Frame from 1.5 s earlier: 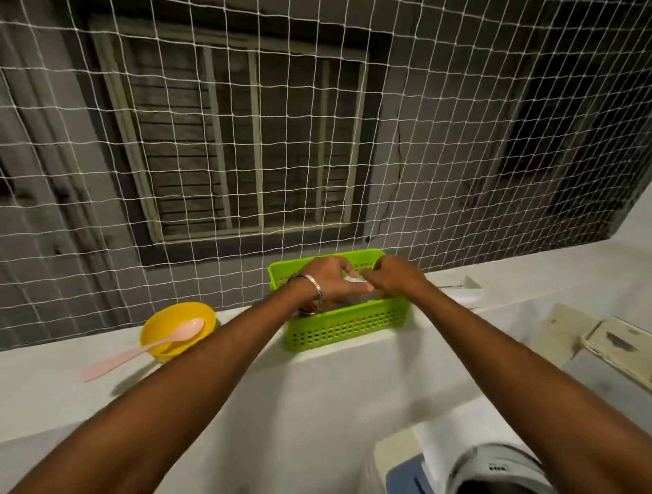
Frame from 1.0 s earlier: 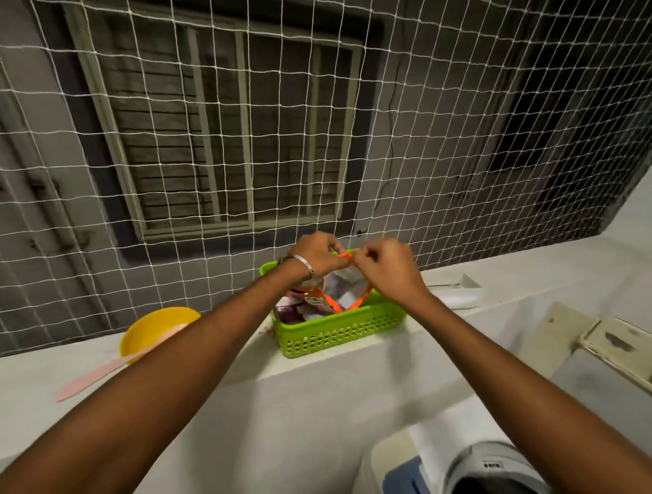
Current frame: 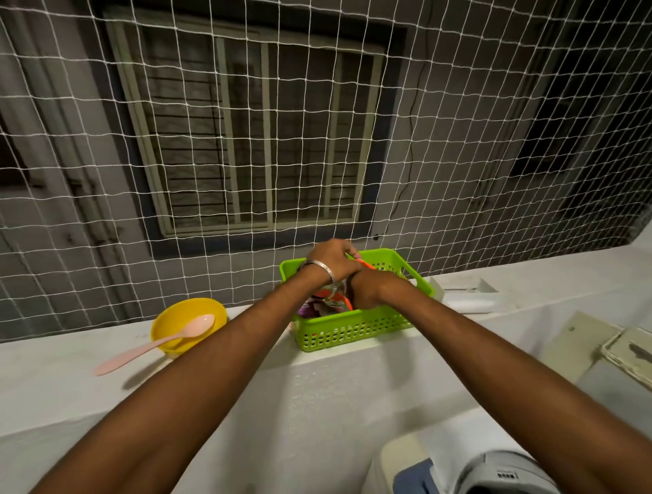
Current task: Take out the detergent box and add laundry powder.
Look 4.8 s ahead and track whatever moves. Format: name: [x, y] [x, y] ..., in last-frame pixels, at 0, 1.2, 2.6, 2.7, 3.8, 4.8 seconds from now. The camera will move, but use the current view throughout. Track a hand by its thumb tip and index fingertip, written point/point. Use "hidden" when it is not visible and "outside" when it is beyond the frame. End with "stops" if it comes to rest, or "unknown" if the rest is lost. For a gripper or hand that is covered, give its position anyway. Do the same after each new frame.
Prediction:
orange-edged laundry powder pouch: [344, 287] [354, 287] [364, 273] [367, 274] [365, 275] [371, 278]
left hand: [363, 266]/[359, 261] [372, 262]/[359, 261] [349, 268]/[356, 254] [356, 273]/[361, 255] [370, 272]/[370, 290] [361, 276]/[370, 288]
right hand: [349, 300]/[351, 294] [365, 287]/[367, 281] [384, 281]/[381, 272] [380, 276]/[378, 266] [377, 265]/[377, 257] [369, 287]/[370, 296]

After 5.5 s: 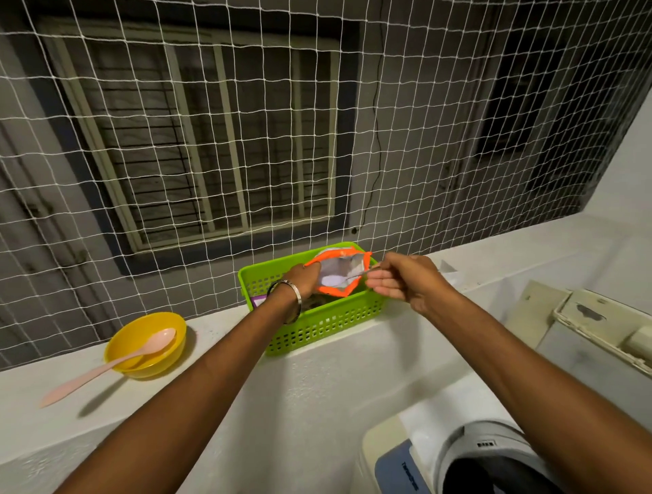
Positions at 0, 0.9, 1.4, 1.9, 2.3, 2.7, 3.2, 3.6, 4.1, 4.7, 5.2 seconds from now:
small pale purple spoon: [359, 274] [463, 262] [459, 262] [457, 270] [457, 270] [455, 271] [455, 270] [457, 268] [382, 258] [384, 258] hidden
left hand: [318, 262]/[324, 275] [319, 264]/[318, 274] [319, 264]/[321, 275] [319, 265]/[325, 282] [320, 265]/[323, 281] [319, 264]/[321, 277] [318, 264]/[321, 277] [317, 263]/[318, 274] [318, 252]/[328, 271] [316, 252]/[325, 272] [328, 253]/[338, 270]
right hand: [380, 267]/[372, 270] [494, 266]/[483, 266] [486, 268]/[477, 267] [478, 276]/[474, 273] [478, 278]/[474, 277] [475, 279]/[472, 278] [472, 283]/[470, 284] [476, 279]/[468, 281] [421, 265]/[413, 264] [426, 265]/[415, 262] [333, 264]/[328, 257]

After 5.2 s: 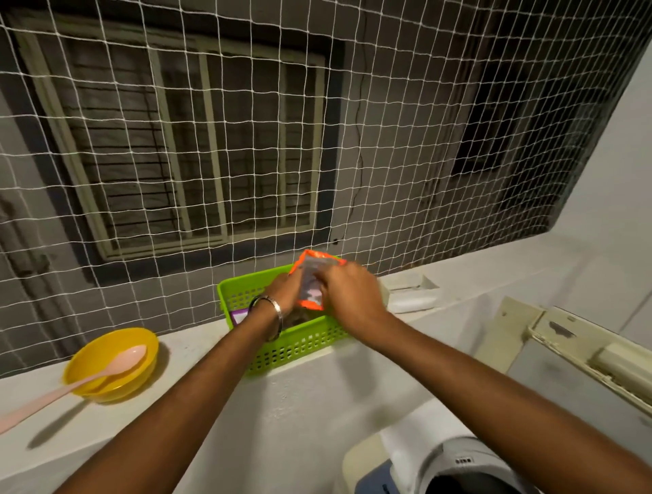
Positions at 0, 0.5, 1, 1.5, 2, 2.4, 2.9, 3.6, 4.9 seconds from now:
orange-edged laundry powder pouch: [312, 279] [310, 280] [309, 277] [307, 287] [314, 285] [315, 283] [324, 284] [320, 283] [318, 284]
small pale purple spoon: hidden hidden hidden hidden hidden hidden [335, 288] [414, 277] [403, 293]
left hand: [313, 268]/[321, 285] [312, 274]/[319, 293] [306, 262]/[317, 291] [314, 289]/[328, 277] [302, 274]/[314, 288] [302, 270]/[312, 284] [305, 266]/[301, 278] stops
right hand: [317, 280]/[312, 272] [304, 287]/[304, 281] [304, 284]/[298, 285] [308, 287]/[306, 303] [312, 288]/[302, 296] [320, 282]/[312, 284] [360, 283]/[350, 283] [449, 283]/[442, 281] [424, 309]/[420, 298]

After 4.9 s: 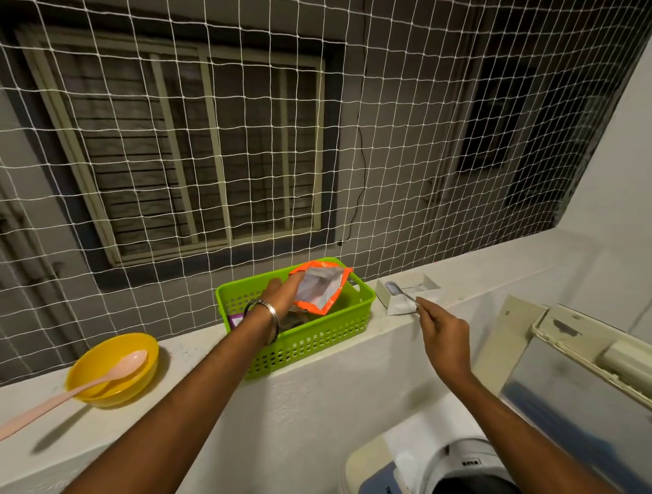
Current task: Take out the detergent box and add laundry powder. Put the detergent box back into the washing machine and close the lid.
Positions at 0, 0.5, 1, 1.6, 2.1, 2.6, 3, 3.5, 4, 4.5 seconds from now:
orange-edged laundry powder pouch: [319, 286] [320, 286] [321, 286] [317, 283] [316, 284] [317, 300] [291, 300] stops
small pale purple spoon: [402, 293] [402, 293] [400, 293] [367, 268] hidden hidden hidden hidden hidden hidden
white detergent box: [410, 294] [410, 294] [410, 294] [410, 294] [410, 294] [410, 294] [410, 294] [435, 297] [438, 305] [506, 352]
left hand: [302, 266]/[296, 278] [300, 266]/[294, 278] [301, 266]/[295, 280] [306, 265]/[309, 282] [287, 277]/[300, 285] [310, 293]/[300, 271] [362, 282]/[354, 270] [428, 300]/[396, 287] [415, 314]/[404, 310] [468, 349]/[465, 348]
right hand: [423, 309]/[420, 298] [421, 307]/[419, 297] [420, 314]/[413, 321] [408, 283]/[395, 283] [328, 299]/[332, 295] [329, 301]/[323, 291] [411, 297]/[404, 305] [443, 300]/[446, 281] [450, 305]/[448, 303] [528, 366]/[531, 373]

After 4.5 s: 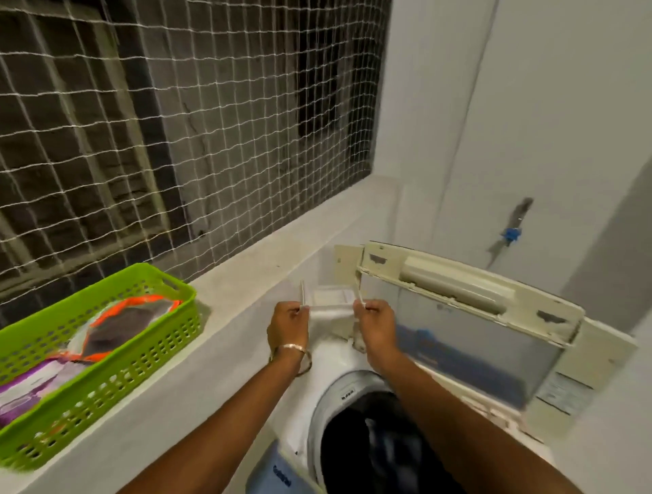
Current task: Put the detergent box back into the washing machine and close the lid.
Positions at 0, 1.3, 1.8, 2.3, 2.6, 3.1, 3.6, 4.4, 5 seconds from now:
white detergent box: [331, 299] [403, 410] [409, 399] stops
left hand: [306, 308]/[304, 307] [377, 411]/[378, 404] [382, 397]/[382, 391] [384, 399]/[385, 393] [385, 398]/[386, 393] [384, 393]/[386, 388] [386, 375]/[388, 379] [390, 388]/[389, 385] [387, 390]/[387, 383]
right hand: [357, 301]/[361, 306] [418, 438]/[426, 443] [422, 425]/[425, 420] [426, 423]/[427, 417] [425, 423]/[424, 418] [427, 419]/[426, 414] [431, 415]/[431, 406] [431, 412]/[435, 414] [429, 415]/[436, 408]

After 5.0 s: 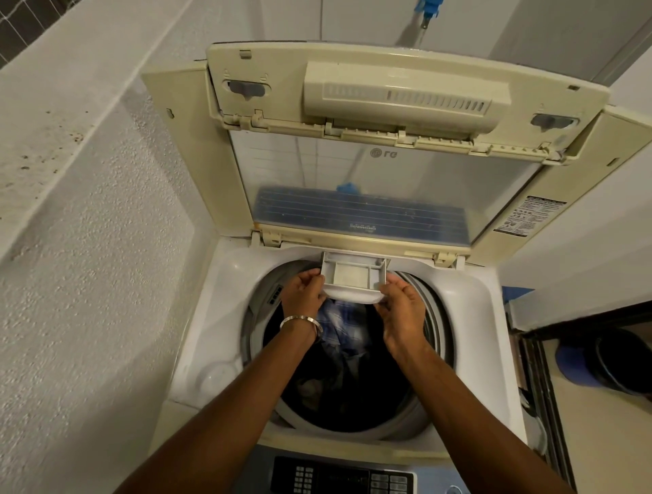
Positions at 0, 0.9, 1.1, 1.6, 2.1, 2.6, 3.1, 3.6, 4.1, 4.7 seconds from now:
white detergent box: [354, 278] [355, 277] [354, 275] [354, 271] [355, 270] [355, 261] [355, 260] [356, 267] stops
cream folding washing machine lid: [382, 156] [382, 156] [382, 156] [382, 156] [382, 156] [382, 156] [382, 156] [382, 156] [382, 156] [395, 177]
left hand: [322, 279]/[321, 272] [325, 274]/[325, 268] [326, 267]/[326, 268] [324, 268]/[324, 271] [325, 281]/[338, 282] [324, 273]/[330, 270] [335, 263]/[342, 259] [330, 262]/[336, 262] [332, 222]/[336, 241] [393, 38]/[391, 20]
right hand: [378, 288]/[383, 277] [379, 278]/[378, 271] [386, 274]/[378, 272] [384, 274]/[379, 281] [374, 296]/[370, 288] [371, 285]/[372, 271] [369, 277]/[371, 265] [375, 283]/[369, 275] [391, 253]/[383, 261] [449, 77]/[462, 19]

